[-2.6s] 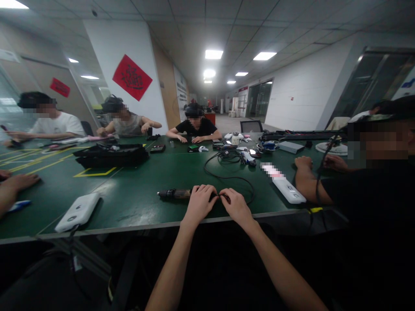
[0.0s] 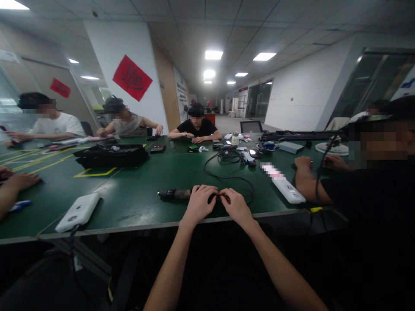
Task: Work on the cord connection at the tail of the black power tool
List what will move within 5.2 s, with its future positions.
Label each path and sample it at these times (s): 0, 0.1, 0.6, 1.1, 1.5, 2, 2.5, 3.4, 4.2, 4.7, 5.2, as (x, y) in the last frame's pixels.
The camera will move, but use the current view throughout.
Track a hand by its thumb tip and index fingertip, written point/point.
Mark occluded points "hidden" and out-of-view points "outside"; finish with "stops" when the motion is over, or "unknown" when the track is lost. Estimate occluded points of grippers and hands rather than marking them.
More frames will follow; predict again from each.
black corded electric screwdriver: (186, 194) (186, 194) (187, 195) (186, 194) (187, 195) (173, 191) (135, 186) (192, 189) (189, 192) stops
left hand: (217, 195)/(219, 194) (217, 195)/(218, 194) (217, 196)/(218, 194) (217, 195)/(218, 194) (219, 196)/(219, 194) (200, 189)/(201, 190) (165, 182)/(165, 182) (217, 200)/(222, 195) (216, 195)/(218, 194) (219, 196)/(219, 193) (220, 197)/(219, 195)
right hand: (223, 196)/(219, 195) (223, 196)/(219, 195) (223, 196)/(219, 196) (224, 196)/(219, 195) (223, 196)/(218, 196) (224, 195)/(223, 186) (223, 194)/(223, 187) (223, 198)/(221, 198) (225, 192)/(223, 193) stops

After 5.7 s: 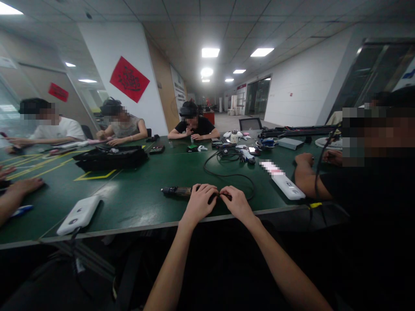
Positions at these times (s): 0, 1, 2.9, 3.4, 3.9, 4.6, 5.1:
black corded electric screwdriver: (188, 192) (188, 185) hidden (189, 169) (186, 168) (188, 172) (189, 173)
left hand: (217, 196)/(219, 194) (215, 182)/(215, 181) unknown
right hand: (223, 195)/(220, 195) (219, 180)/(218, 180) unknown

